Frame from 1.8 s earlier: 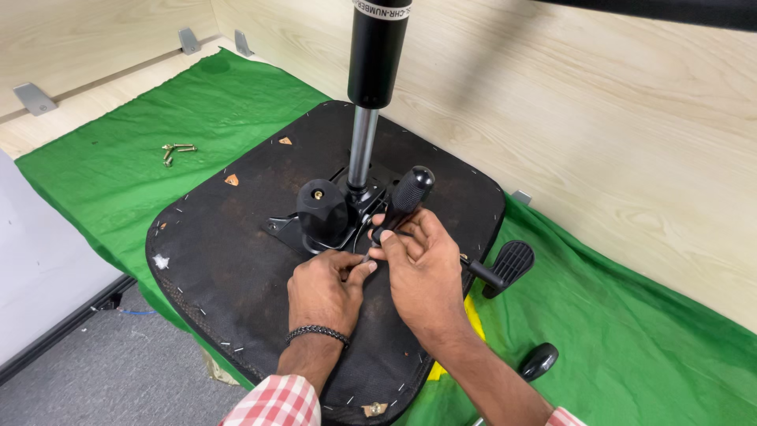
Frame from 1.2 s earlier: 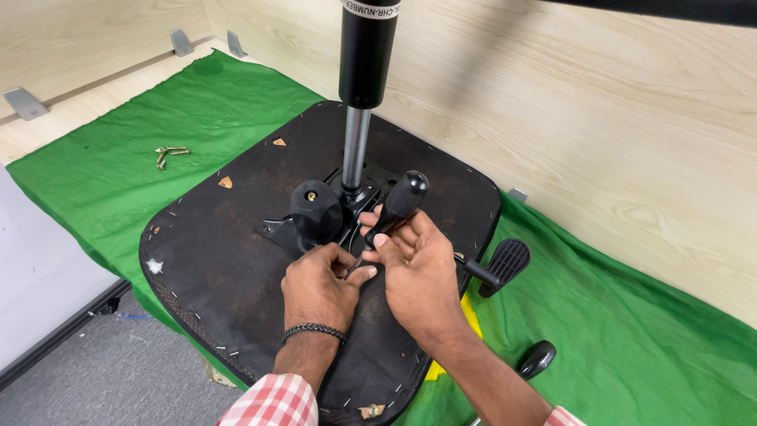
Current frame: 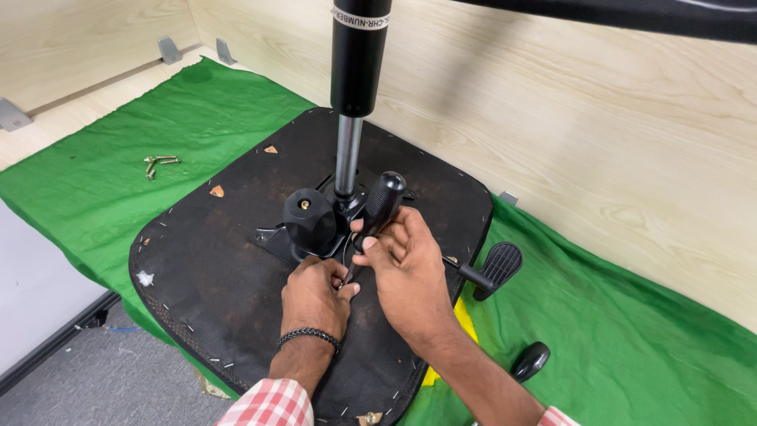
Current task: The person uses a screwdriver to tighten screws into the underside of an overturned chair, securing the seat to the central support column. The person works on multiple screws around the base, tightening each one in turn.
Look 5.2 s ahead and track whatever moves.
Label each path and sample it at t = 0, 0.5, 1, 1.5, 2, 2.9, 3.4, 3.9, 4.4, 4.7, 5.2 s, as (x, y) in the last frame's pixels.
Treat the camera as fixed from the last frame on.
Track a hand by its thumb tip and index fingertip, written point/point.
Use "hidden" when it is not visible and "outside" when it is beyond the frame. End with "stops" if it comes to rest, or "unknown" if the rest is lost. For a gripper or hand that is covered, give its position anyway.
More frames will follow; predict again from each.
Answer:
black-handled screwdriver: (377, 213) (374, 210) (381, 215) (380, 216) (383, 210) (386, 218) (384, 210) (384, 211) (398, 215) (401, 220) (410, 228)
right hand: (366, 238)/(369, 214) (361, 243)/(365, 214) (361, 248)/(363, 217) (359, 245)/(362, 223) (360, 245)/(365, 220) (359, 243)/(367, 220) (357, 250)/(370, 222) (374, 243)/(379, 212) (378, 240)/(383, 220) (378, 249)/(385, 224) (384, 256)/(393, 223)

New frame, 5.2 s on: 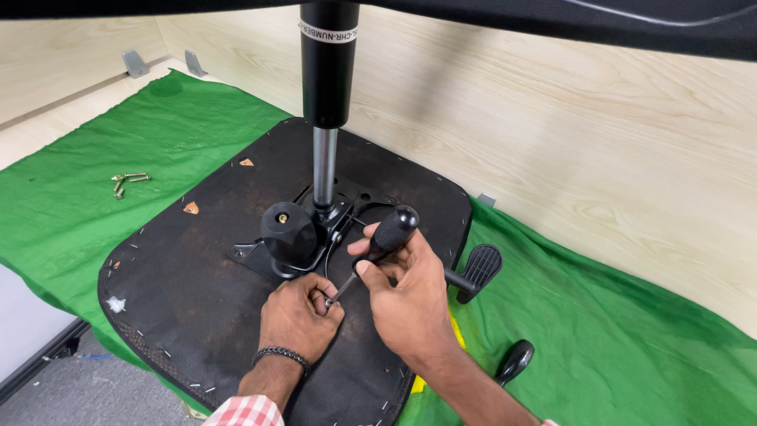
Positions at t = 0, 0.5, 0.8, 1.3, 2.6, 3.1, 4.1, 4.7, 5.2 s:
black-handled screwdriver: (387, 238) (406, 264) (407, 295) (397, 270) (366, 233) (372, 218) (366, 221) (373, 239) (372, 229)
left hand: (333, 309)/(330, 300) (334, 313)/(331, 301) (333, 307)/(332, 294) (334, 302)/(326, 294) (342, 307)/(325, 302) (343, 296)/(335, 286) (340, 306)/(334, 292) stops
right hand: (363, 268)/(370, 235) (366, 272)/(384, 267) (370, 301)/(387, 281) (365, 283)/(389, 262) (347, 259)/(368, 223) (359, 243)/(357, 218) (348, 254)/(348, 227) (338, 259)/(354, 247) (349, 261)/(355, 231)

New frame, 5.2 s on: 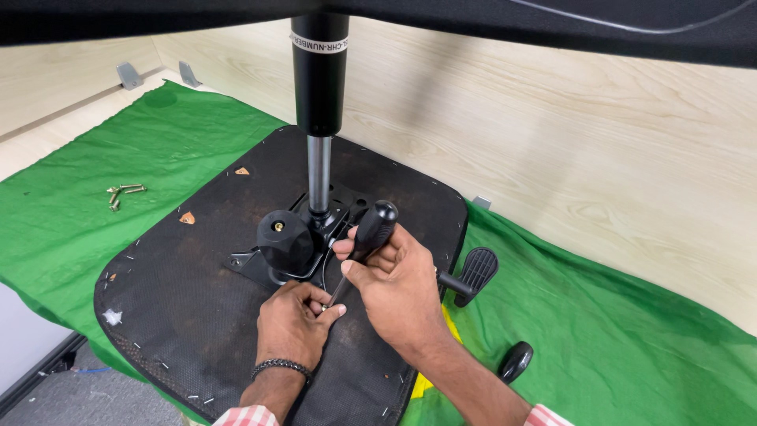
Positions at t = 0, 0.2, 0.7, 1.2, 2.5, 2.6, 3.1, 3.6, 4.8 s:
black-handled screwdriver: (369, 234) (377, 237) (431, 246) (443, 268) (465, 317) (473, 323) (493, 324) (512, 307) (509, 263)
brass bolt: (324, 308) (323, 310) (331, 304) (325, 318) (313, 342) (306, 336) (298, 335) (289, 335) (289, 335)
left hand: (341, 313)/(327, 307) (336, 311)/(328, 305) (340, 306)/(336, 295) (327, 321)/(323, 312) (310, 346)/(314, 332) (303, 335)/(308, 325) (283, 331)/(293, 303) (365, 325)/(367, 291) (434, 303)/(441, 273)
right hand: (346, 266)/(352, 236) (351, 266)/(357, 235) (404, 257)/(418, 235) (418, 280)/(430, 261) (437, 317)/(449, 309) (442, 322)/(455, 315) (466, 323)/(476, 309) (477, 312)/(491, 296) (484, 272)/(496, 258)

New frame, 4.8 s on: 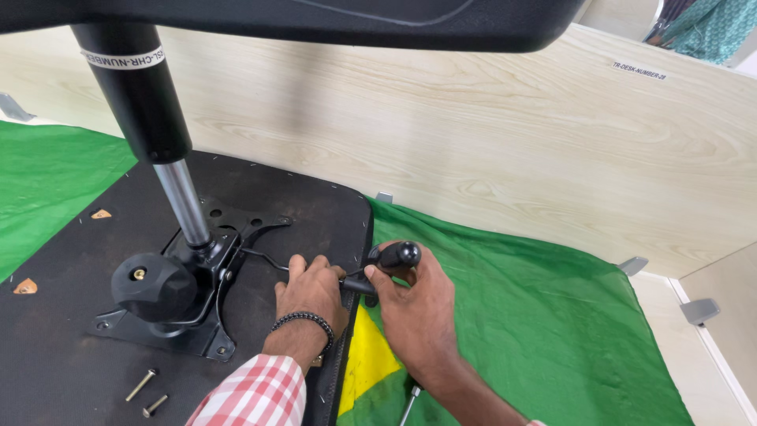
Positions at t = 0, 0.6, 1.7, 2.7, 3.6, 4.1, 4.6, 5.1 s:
black-handled screwdriver: (394, 257) (396, 254) (388, 236) (393, 232) (392, 219) (389, 216) (394, 223) (396, 223)
left hand: (340, 312)/(343, 279) (341, 316)/(340, 281) (349, 312)/(338, 284) (360, 266)/(353, 266) (361, 262)/(357, 258) (362, 263)/(353, 261) (363, 265)/(352, 268) (362, 265)/(359, 264)
right hand: (371, 272)/(382, 254) (375, 266)/(386, 253) (373, 250)/(380, 239) (363, 231)/(395, 237) (378, 232)/(390, 208) (379, 231)/(399, 206) (379, 231)/(403, 213) (374, 223)/(393, 205)

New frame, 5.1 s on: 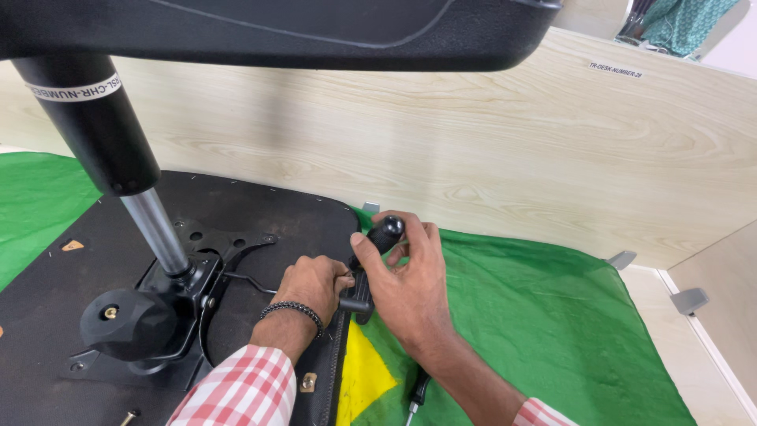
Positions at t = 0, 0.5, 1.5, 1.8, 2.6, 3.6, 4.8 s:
right hand: (358, 240)/(377, 220) (369, 242)/(385, 223) (367, 239)/(389, 224) (375, 242)/(393, 217) (362, 235)/(384, 206) (372, 241)/(390, 210) (365, 237)/(382, 217)

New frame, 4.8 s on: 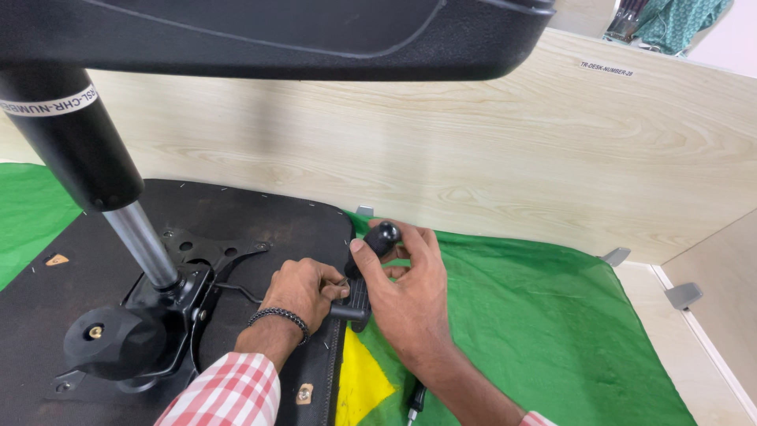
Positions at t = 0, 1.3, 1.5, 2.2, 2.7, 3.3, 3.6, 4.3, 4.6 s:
black-handled screwdriver: (377, 243) (379, 255) (382, 264) (383, 251) (377, 264) (374, 260) (370, 258) (369, 265) (365, 260)
left hand: (344, 291)/(344, 287) (349, 297)/(342, 290) (349, 299)/(340, 296) (357, 300)/(336, 305) (359, 302)/(336, 302) (357, 300)/(333, 306) (355, 301)/(335, 300) (349, 300)/(330, 299) (347, 300)/(332, 297)
right hand: (357, 245)/(373, 224) (361, 256)/(383, 235) (358, 259)/(387, 237) (379, 250)/(387, 237) (363, 263)/(378, 253) (357, 262)/(385, 243) (350, 262)/(379, 245) (350, 275)/(380, 244) (350, 278)/(373, 242)

